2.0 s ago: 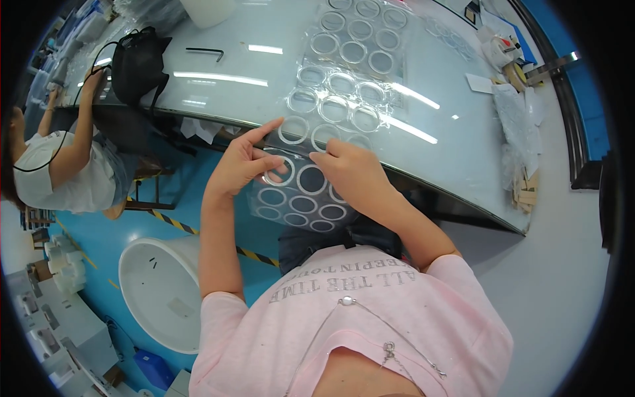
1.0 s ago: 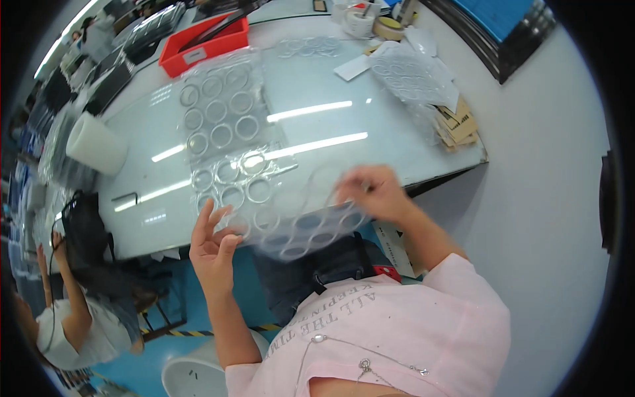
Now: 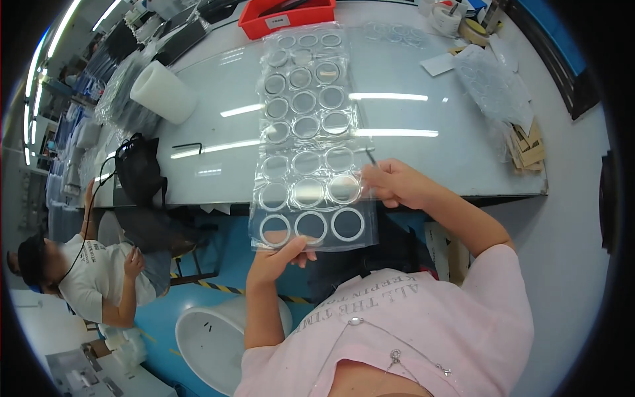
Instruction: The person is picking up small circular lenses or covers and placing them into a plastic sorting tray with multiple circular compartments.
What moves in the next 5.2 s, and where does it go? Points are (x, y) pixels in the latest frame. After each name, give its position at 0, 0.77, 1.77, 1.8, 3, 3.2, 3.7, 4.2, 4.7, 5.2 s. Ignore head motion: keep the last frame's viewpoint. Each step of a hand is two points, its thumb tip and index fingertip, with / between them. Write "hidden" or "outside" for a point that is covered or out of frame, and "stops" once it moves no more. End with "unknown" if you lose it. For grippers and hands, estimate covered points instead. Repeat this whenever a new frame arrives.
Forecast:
long clear plastic sheet of rings: (308, 144) (300, 148) (303, 137) (304, 137) (300, 122) (299, 128) (310, 139) (309, 153) (298, 145) (299, 126)
small clear plastic sheet of rings: hidden (303, 221) (310, 232) (309, 232) (488, 83) stops
small metal cutting blade: (371, 158) (326, 201) hidden hidden (419, 138) (367, 170) (376, 194) (371, 183) (372, 123) (368, 68)
left hand: (296, 238)/(305, 237) (268, 221)/(258, 191) (266, 221)/(259, 190) (265, 222)/(257, 191) (280, 202)/(299, 211) (284, 213)/(303, 222) (270, 205)/(276, 200) (273, 217)/(273, 208) (259, 195)/(247, 181) (245, 153)/(236, 143)
right hand: (360, 181)/(358, 190) (331, 208)/(328, 200) (337, 211)/(324, 204) (345, 211)/(331, 204) (415, 143)/(415, 138) (357, 188)/(362, 180) (359, 208)/(367, 205) (356, 200)/(365, 195) (335, 110)/(345, 118) (347, 76)/(355, 88)

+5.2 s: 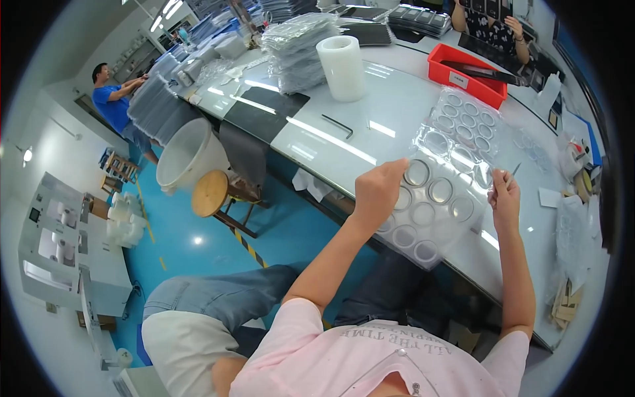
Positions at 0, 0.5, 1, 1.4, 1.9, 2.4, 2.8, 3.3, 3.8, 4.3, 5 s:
long clear plastic sheet of rings: (439, 179) (438, 179) (447, 167) (442, 190) (442, 193) (450, 205) (451, 197) (467, 205) (486, 184) (481, 196) (434, 206)
small metal cutting blade: (513, 174) hidden hidden hidden (498, 182) (526, 171) (524, 175) (525, 174) (528, 175) (524, 175) (512, 156)
left hand: (402, 170)/(404, 158) (344, 176)/(344, 176) (355, 179)/(360, 177) (379, 194)/(399, 194) (401, 220)/(401, 191) (412, 220)/(417, 199) (412, 216)/(416, 183) (424, 217)/(430, 204) (429, 220)/(453, 204) (435, 234)/(453, 223) (358, 252)/(346, 257)
right hand: (497, 168)/(496, 182) (516, 140)/(515, 150) (500, 119)/(499, 121) (502, 126)/(499, 128) (486, 172)/(480, 174) (511, 162)/(502, 160) (507, 169)/(500, 170) (512, 169)/(504, 170) (512, 174)/(503, 171) (514, 166)/(504, 175) (500, 153)/(497, 153)

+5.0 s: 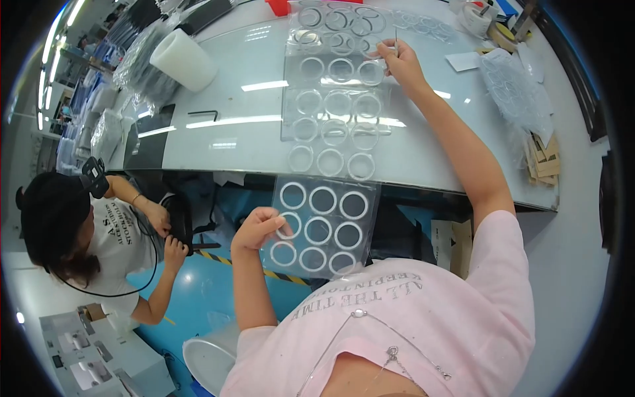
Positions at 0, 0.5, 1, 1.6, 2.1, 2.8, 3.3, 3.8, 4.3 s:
long clear plastic sheet of rings: (332, 134) (338, 117) (337, 118) (336, 97) stops
small metal cutting blade: (396, 42) (393, 53) (392, 56) (385, 61) (382, 58) (380, 61) (374, 62) stops
left hand: (281, 219)/(273, 231) (298, 188)/(287, 161) (300, 196)/(296, 166) (298, 187)/(300, 154) (300, 175)/(305, 148) (248, 134)/(251, 118) outside outside/(161, 4) (163, 1)/(159, 6)
right hand: (379, 45)/(378, 47) (382, 51)/(381, 53) (378, 55)/(378, 57) (374, 59)/(375, 63) (373, 59)/(378, 67) (375, 61)/(378, 67) (367, 64)/(371, 68) stops

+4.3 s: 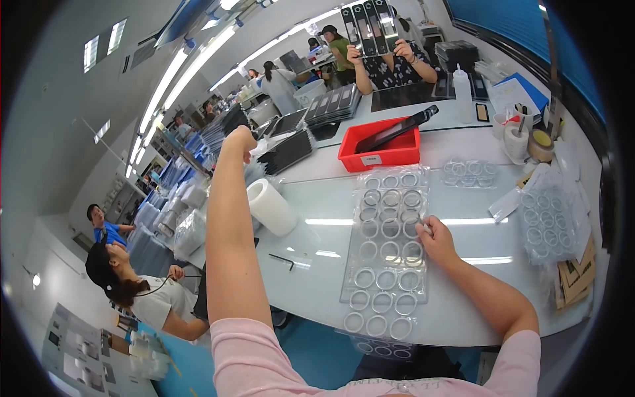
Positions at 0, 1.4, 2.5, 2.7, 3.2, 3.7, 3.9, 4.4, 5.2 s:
small metal cutting blade: (425, 226) (425, 227) (425, 228) (426, 228) (420, 227) (419, 226) (422, 226) (432, 217) (432, 214)
left hand: (248, 146)/(246, 149) (222, 151)/(218, 157) (382, 340)/(405, 311) unknown
right hand: (417, 228)/(421, 229) (418, 227)/(422, 229) (417, 228)/(421, 230) (418, 228)/(421, 230) (414, 228)/(418, 229) (413, 228)/(418, 229) (415, 227)/(420, 228) (422, 226)/(431, 214) (426, 225)/(431, 212)

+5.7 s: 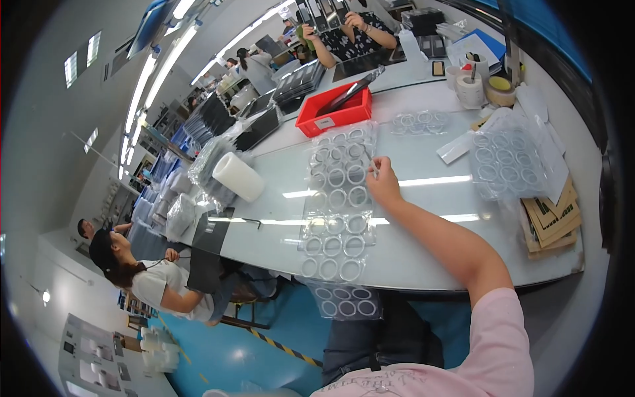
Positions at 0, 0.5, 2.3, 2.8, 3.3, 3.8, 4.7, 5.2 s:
small metal cutting blade: (371, 164) (370, 164) (374, 167) (375, 163) (380, 161) (372, 166) (374, 182) (386, 171)
left hand: (303, 371)/(303, 373) (305, 370)/(305, 372) (315, 363)/(313, 361) unknown
right hand: (370, 174)/(375, 162) (368, 171)/(374, 160) (369, 172)/(375, 164) (372, 166)/(378, 156) (373, 165)/(377, 155) (370, 173)/(375, 163) (370, 188)/(375, 179) (378, 177)/(382, 169)

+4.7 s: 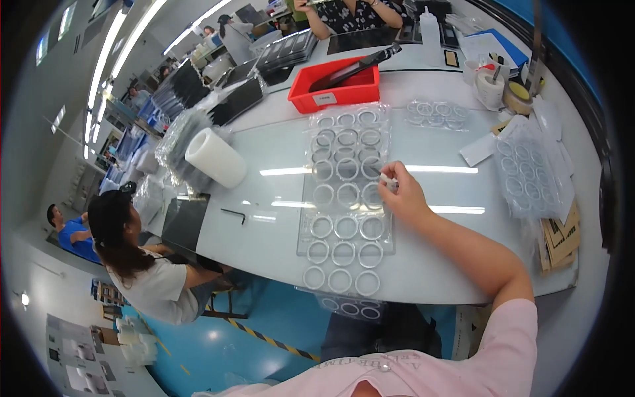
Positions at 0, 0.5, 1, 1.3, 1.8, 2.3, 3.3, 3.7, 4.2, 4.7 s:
long clear plastic sheet of rings: (346, 206) (346, 206) (345, 247) (338, 251) (338, 247) (339, 244) (341, 217) stops
small clear plastic sheet of rings: hidden hidden (332, 333) (315, 333) (311, 339) (310, 338) (317, 332) (350, 331) (464, 249) (534, 189)
small metal cutting blade: (386, 179) (401, 167) (386, 226) (364, 262) (299, 291) (299, 284) (396, 309) (407, 318) (541, 229) (489, 241)
right hand: (382, 185)/(387, 174) (391, 174)/(396, 164) (379, 235)/(381, 224) (371, 274)/(366, 269) (320, 302)/(308, 297) (312, 299)/(305, 296) (407, 315)/(405, 306) (389, 325)/(386, 314) (524, 222)/(520, 212) (515, 184)/(523, 176)

